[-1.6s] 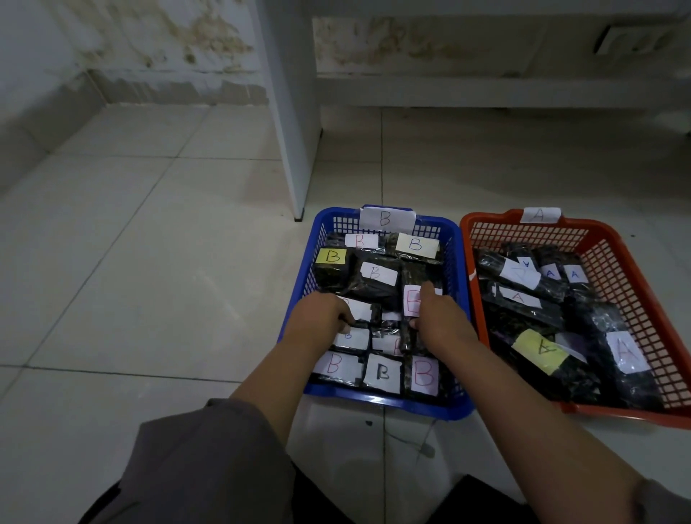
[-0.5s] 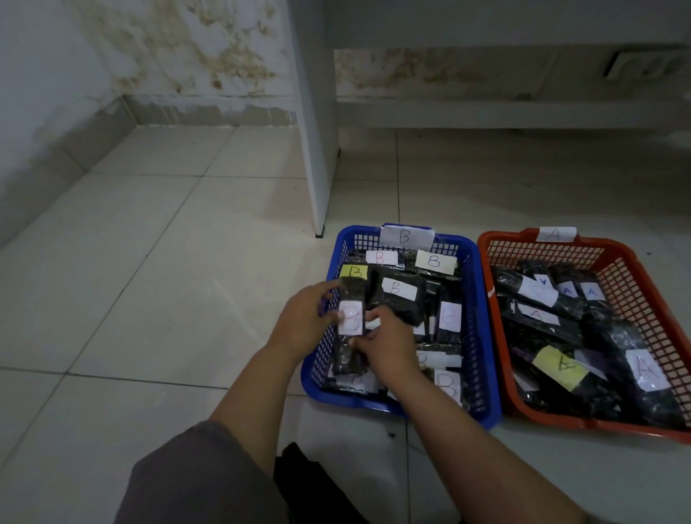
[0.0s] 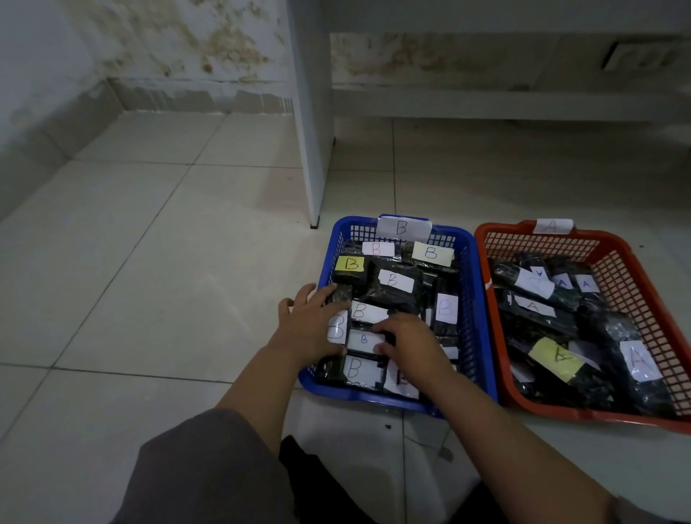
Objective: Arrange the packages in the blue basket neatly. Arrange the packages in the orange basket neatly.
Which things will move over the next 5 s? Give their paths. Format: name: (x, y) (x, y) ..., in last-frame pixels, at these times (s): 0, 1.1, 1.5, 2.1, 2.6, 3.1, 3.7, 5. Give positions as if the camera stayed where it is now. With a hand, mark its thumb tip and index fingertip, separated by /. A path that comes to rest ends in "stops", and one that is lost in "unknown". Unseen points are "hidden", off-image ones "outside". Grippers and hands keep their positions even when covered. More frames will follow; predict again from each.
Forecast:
long black package with faint A label: (533, 283) (533, 283) (533, 283) (533, 283) (533, 283) (537, 282) (568, 259) (597, 264)
slim shiny package with blue A label: hidden hidden hidden hidden hidden hidden (519, 276) (563, 246)
left hand: (347, 348)/(350, 298) (347, 355)/(349, 278) (346, 353)/(353, 285) (460, 322)/(468, 296) (516, 276)/(524, 257) (523, 288)/(526, 253) (536, 250)/(549, 213) (515, 270)/(521, 236)
right hand: (374, 344)/(372, 322) (447, 354)/(433, 344) (447, 347)/(435, 317) (495, 310)/(488, 296) (599, 275)/(598, 260) (556, 280)/(556, 260) (572, 275)/(575, 255) (601, 274)/(603, 267)

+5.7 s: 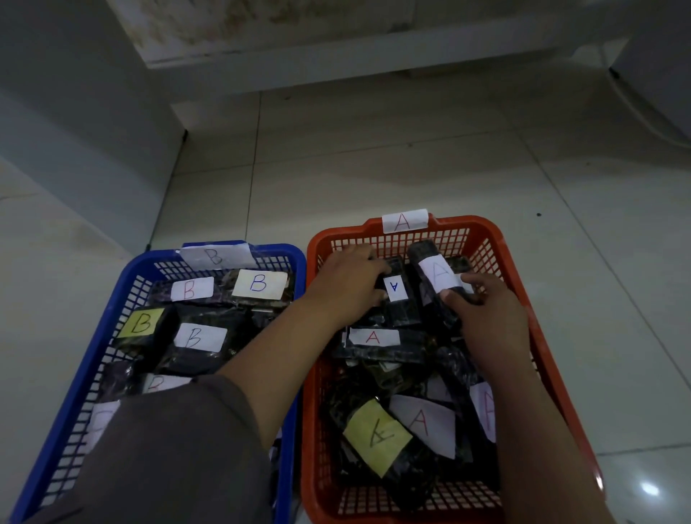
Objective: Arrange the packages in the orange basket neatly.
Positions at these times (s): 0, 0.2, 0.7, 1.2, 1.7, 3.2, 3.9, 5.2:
long black package with faint A label: (438, 276) (451, 270) (458, 268) (459, 270) (485, 253) (415, 283) stops
flat black package with blue A label: (396, 290) (396, 290) (396, 290) (400, 295) (401, 224) (375, 284) stops
flat black package with red A label: (377, 340) (377, 340) (377, 340) (377, 340) (377, 340) (374, 346) (408, 311) (485, 270)
left hand: (390, 290)/(395, 258) (394, 312)/(413, 268) (389, 267)/(419, 262) (400, 292)/(425, 286) (395, 221)/(396, 202) (373, 356)/(379, 317) (384, 309)/(394, 294) (430, 323)/(420, 263)
right hand: (448, 288)/(461, 271) (458, 283)/(471, 269) (461, 281)/(474, 267) (460, 288)/(474, 272) (482, 272)/(496, 258) (432, 324)/(434, 292) (468, 286)/(461, 286) (518, 290)/(527, 279)

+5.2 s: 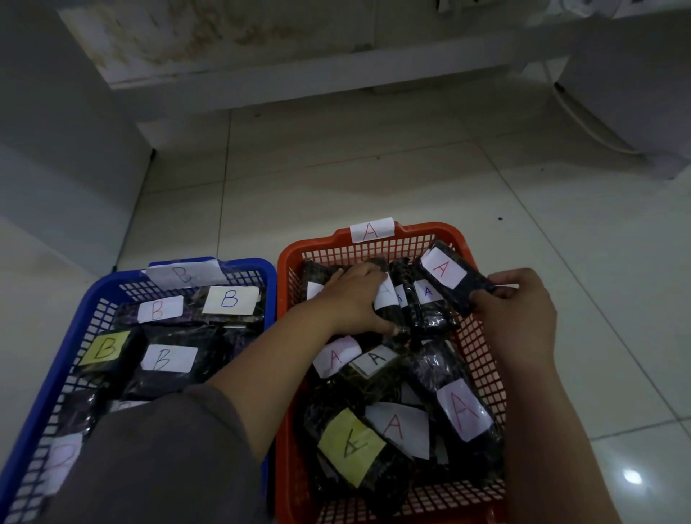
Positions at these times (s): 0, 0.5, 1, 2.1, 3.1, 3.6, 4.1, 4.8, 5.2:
long black package with faint A label: (385, 294) (387, 293) (372, 319) stops
flat black package with red A label: (448, 272) (428, 280) (424, 287) (414, 358) stops
black package with yellow A label: (355, 452) (355, 452) (355, 452) (448, 323) (423, 328) (410, 321) (407, 327) (409, 337) (412, 331)
olive package with black A label: (373, 366) (373, 366) (373, 366) (367, 387) outside stops
small dark package with red A label: (337, 357) (337, 357) (346, 347) (334, 381) (334, 381) (334, 381) (334, 381) (338, 368) (337, 383)
left hand: (401, 327)/(390, 269) (392, 299)/(393, 262) (350, 362)/(347, 353) (378, 389)/(356, 341) (330, 413)/(347, 377) (334, 405)/(345, 372) (348, 424)/(351, 402) (356, 371)/(331, 342) (358, 384)/(341, 364)
right hand: (480, 290)/(487, 278) (455, 302)/(453, 290) (416, 309)/(427, 306) (446, 337)/(447, 323) (431, 339)/(465, 284) (438, 326)/(450, 283) (435, 335)/(444, 294) (442, 339)/(439, 297) (444, 332)/(442, 291)

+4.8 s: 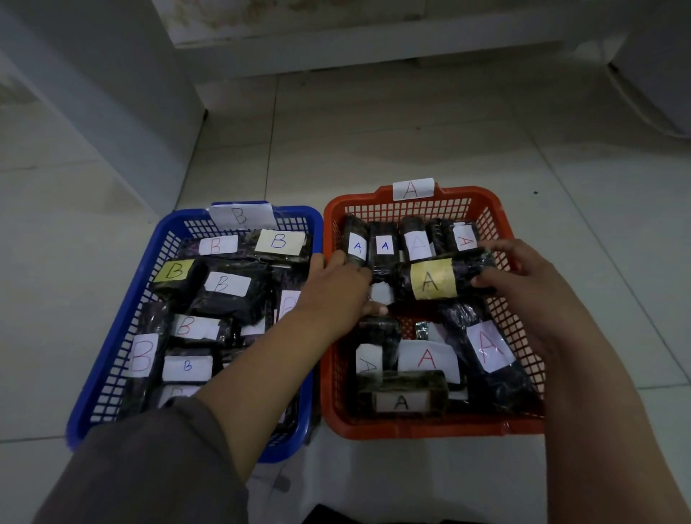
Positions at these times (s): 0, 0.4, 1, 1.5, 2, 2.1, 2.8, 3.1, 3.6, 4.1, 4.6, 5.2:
black package with yellow A label: (443, 278) (445, 272) (431, 271) (382, 297) (386, 305) (385, 304) (388, 303) (396, 317) (393, 314) (393, 309) (391, 306) (403, 309)
small dark package with red A label: (379, 294) (380, 301) (392, 336) (384, 350) (386, 349) (390, 346) (390, 346) (390, 346) (390, 346) (390, 346) (390, 346) (385, 359)
large glossy package with pink A label: (489, 348) (489, 348) (489, 348) hidden hidden hidden (502, 348) (515, 366) (540, 351) stops
left hand: (391, 306)/(368, 282) (393, 315)/(376, 303) (410, 324)/(388, 333) (383, 383)/(384, 346) (395, 347)/(392, 323) (381, 306)/(385, 285) (377, 309)/(386, 277) (383, 326)/(394, 297) (373, 291)/(380, 277) (380, 304)/(376, 288) (372, 322)/(374, 283) (378, 381)/(396, 343)
right hand: (474, 278)/(474, 242) (476, 272)/(478, 236) (460, 271)/(460, 235) (406, 295)/(420, 271) (423, 297)/(428, 281) (423, 301)/(422, 276) (461, 320)/(463, 275) (482, 308)/(475, 275) (418, 317)/(417, 282) (419, 307)/(420, 283) (408, 316)/(418, 282) (429, 338)/(408, 322)

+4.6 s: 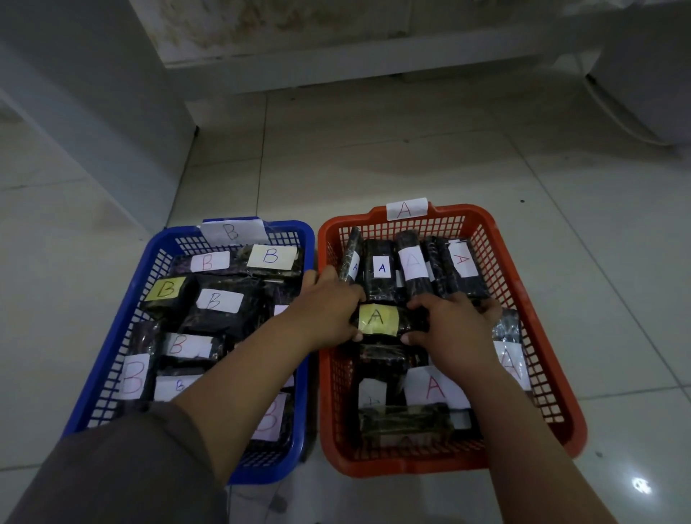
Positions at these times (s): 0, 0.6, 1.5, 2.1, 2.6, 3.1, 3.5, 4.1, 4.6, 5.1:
black package with yellow A label: (381, 321) (393, 328) stops
small dark package with red A label: (382, 354) (375, 377) (368, 387) (383, 382) (397, 377) (407, 375) (403, 386) (405, 385) stops
wide black package with large A label: (435, 388) (435, 388) (422, 396) (464, 335) (485, 384) (478, 399) stops
left hand: (366, 334)/(366, 296) (372, 395)/(389, 356) (363, 393)/(374, 358) (390, 345)/(368, 327) (378, 370)/(373, 334) (390, 361)/(390, 359) (377, 340)/(377, 301) (375, 290)/(375, 249) (375, 269)/(373, 254) (345, 258)/(347, 257)
right hand: (401, 327)/(410, 294) (422, 350)/(401, 334) (399, 361)/(383, 340) (461, 304)/(465, 282) (454, 347)/(451, 319) (409, 375)/(396, 330) (389, 361)/(406, 360) (392, 369)/(390, 329) stops

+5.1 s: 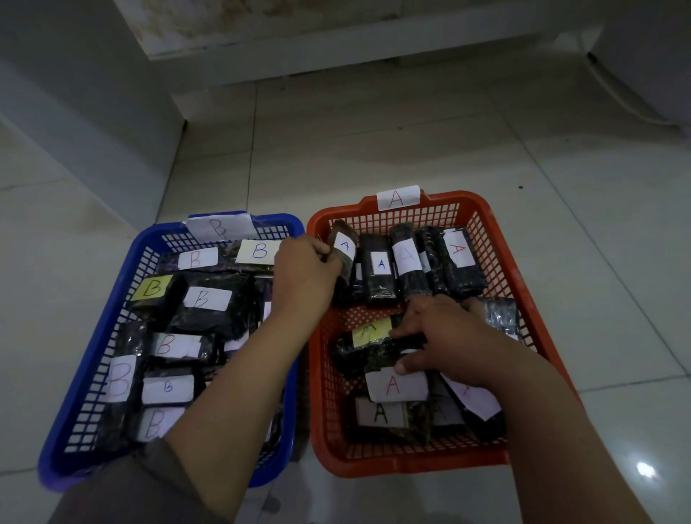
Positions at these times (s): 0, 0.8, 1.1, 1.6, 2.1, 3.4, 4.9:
slim shiny package with blue A label: (343, 251) (342, 272) stops
black package with yellow A label: (374, 337) (374, 335) (377, 330) (386, 324) (388, 325) (378, 329) hidden
small dark package with red A label: (396, 384) (386, 379) (386, 379) (386, 379) (386, 379) (374, 387) (370, 436)
wide black package with large A label: (475, 399) (475, 399) (475, 399) (475, 399) (487, 390) (473, 371) (370, 352)
left hand: (334, 251)/(336, 250) (372, 316)/(382, 302) (381, 359)/(392, 301) (376, 340)/(378, 302) (385, 335)/(384, 324) (376, 388)/(384, 344) (380, 355)/(360, 305)
right hand: (387, 365)/(384, 327) (401, 329)/(392, 295) (404, 329)/(395, 305) (415, 334)/(419, 335) (450, 348)/(443, 336) (459, 309)/(477, 271) (436, 381)/(429, 332)

